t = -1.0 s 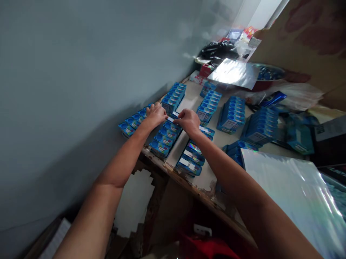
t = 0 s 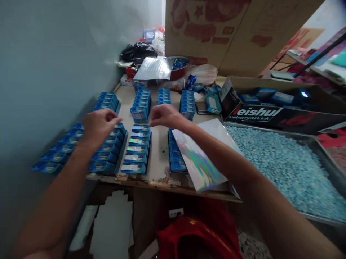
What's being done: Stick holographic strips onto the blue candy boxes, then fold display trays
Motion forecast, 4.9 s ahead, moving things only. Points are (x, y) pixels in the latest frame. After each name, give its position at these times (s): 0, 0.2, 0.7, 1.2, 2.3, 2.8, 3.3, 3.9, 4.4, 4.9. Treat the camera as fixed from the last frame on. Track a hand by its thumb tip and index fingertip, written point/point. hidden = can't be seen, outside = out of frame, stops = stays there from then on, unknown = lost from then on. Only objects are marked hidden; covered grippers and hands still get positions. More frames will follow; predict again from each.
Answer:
holographic sticker sheet: (204, 155) (213, 155) (211, 152) (215, 152) (209, 146) (209, 156) stops
holographic strip: hidden hidden hidden hidden (188, 133) (173, 127) (131, 145) (102, 141) (103, 145) (108, 144)
holographic strip: hidden hidden hidden hidden hidden (198, 137) (153, 153) hidden hidden hidden
left hand: (121, 119)/(117, 120) (178, 133)/(171, 127) (179, 136)/(176, 129) (180, 127)/(179, 128) (177, 125)/(177, 126) (162, 125)/(166, 129) (129, 145)/(126, 142) (94, 143)/(89, 137) (95, 145)/(95, 140) (102, 148)/(102, 143)
right hand: (154, 114)/(157, 112) (192, 123)/(191, 119) (186, 132)/(183, 127) (186, 135)/(181, 126) (193, 130)/(194, 131) (176, 125)/(184, 127) (131, 145)/(143, 144) unknown

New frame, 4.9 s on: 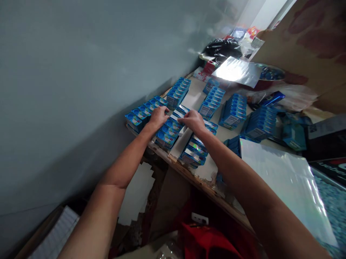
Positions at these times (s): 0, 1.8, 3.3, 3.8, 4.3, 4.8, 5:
holographic strip: hidden hidden hidden hidden hidden (269, 134) (278, 139)
left hand: (168, 118)/(171, 114) (169, 117)/(169, 118) (168, 126)/(162, 124) (258, 150)/(257, 136) (267, 137)/(263, 134) (271, 136)/(271, 135) (265, 136)/(263, 134)

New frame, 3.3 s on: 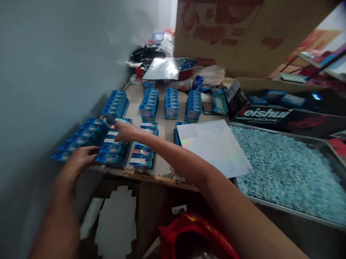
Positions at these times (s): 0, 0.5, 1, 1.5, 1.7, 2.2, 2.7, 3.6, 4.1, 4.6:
holographic sticker sheet: (214, 147) (216, 150) (212, 149) (213, 149) (212, 150) (212, 147) (222, 160) stops
holographic strip: hidden hidden hidden hidden hidden (202, 130) (200, 124) (112, 151) (109, 152) (108, 153)
holographic strip: hidden hidden hidden (191, 119) (195, 122) (209, 128) (230, 138) (132, 159) (127, 159) (122, 159)
left hand: (106, 151)/(100, 152) (193, 133)/(188, 123) (191, 122)/(189, 121) (192, 121)/(192, 120) (189, 122)/(189, 120) (187, 123)/(187, 121) (187, 118)/(187, 124) (107, 150)/(106, 154) (99, 151)/(98, 155) (101, 151)/(100, 155)

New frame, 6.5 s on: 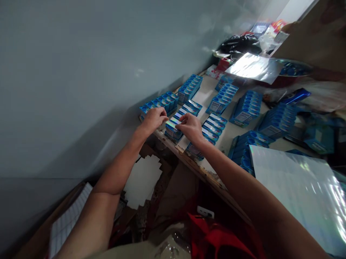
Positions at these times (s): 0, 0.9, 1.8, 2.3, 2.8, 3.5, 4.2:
holographic sticker sheet: (300, 194) (300, 194) (300, 194) (300, 194) (300, 194) (293, 191) (337, 213)
left hand: (166, 119)/(165, 119) (168, 123)/(165, 122) (176, 126)/(168, 120) unknown

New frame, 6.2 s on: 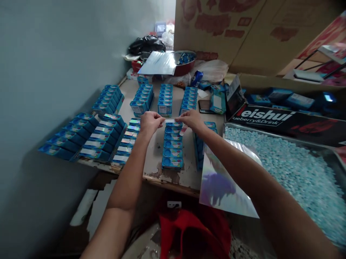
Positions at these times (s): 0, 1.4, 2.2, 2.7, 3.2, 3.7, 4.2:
holographic sticker sheet: (231, 176) (231, 176) (231, 176) (231, 176) (231, 176) (236, 174) (223, 166)
holographic strip: (183, 129) (181, 128) (169, 129) (170, 130) (173, 129) stops
left hand: (164, 119)/(163, 121) (173, 123)/(173, 127) (164, 128)/(161, 130) (166, 130)/(162, 132) (168, 123)/(168, 125) (226, 145)/(223, 135) (220, 137)/(219, 133)
right hand: (173, 120)/(179, 123) (176, 109)/(184, 112) (175, 126)/(180, 122) (175, 129)/(181, 125) (186, 124)/(185, 116) (249, 140)/(243, 135) (249, 142)/(240, 133)

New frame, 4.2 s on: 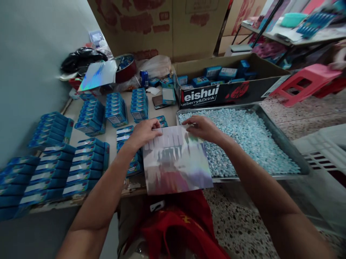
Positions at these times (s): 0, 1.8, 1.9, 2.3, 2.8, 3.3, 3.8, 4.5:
holographic strip: hidden (156, 143) (150, 148) (118, 153) (122, 149) (126, 149) (115, 155) (115, 155)
holographic strip: hidden (181, 150) (173, 160) (137, 164) (140, 158) (138, 158) (127, 153) (121, 158)
left hand: (165, 134)/(163, 130) (150, 146)/(152, 145) (144, 152)/(144, 152) (114, 155)/(111, 157) (116, 150)/(114, 150) (123, 150)/(121, 149) (120, 164)/(121, 159) (115, 157)/(111, 163)
right hand: (189, 129)/(181, 123) (161, 140)/(170, 141) (152, 146)/(162, 147) (125, 150)/(131, 154) (128, 146)/(133, 148) (128, 146)/(136, 148) (110, 135)/(120, 143) (125, 153)/(129, 148)

